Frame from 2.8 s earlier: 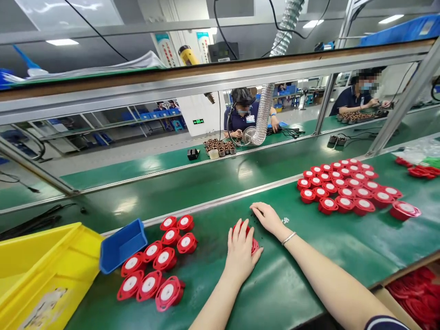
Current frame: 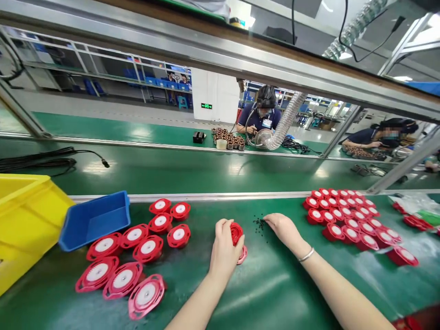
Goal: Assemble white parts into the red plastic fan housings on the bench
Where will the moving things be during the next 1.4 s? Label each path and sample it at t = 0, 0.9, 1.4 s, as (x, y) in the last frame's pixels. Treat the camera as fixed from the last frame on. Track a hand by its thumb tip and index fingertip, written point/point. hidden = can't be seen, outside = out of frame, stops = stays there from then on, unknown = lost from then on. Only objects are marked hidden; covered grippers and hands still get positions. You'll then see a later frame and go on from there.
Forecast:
red plastic fan housing: (235, 233) (279, 294) (262, 267)
left hand: (239, 234)/(234, 221) (287, 308)/(287, 281) (270, 272)/(264, 254)
right hand: (267, 220)/(263, 221) (293, 238)/(291, 240) (294, 245)/(293, 250)

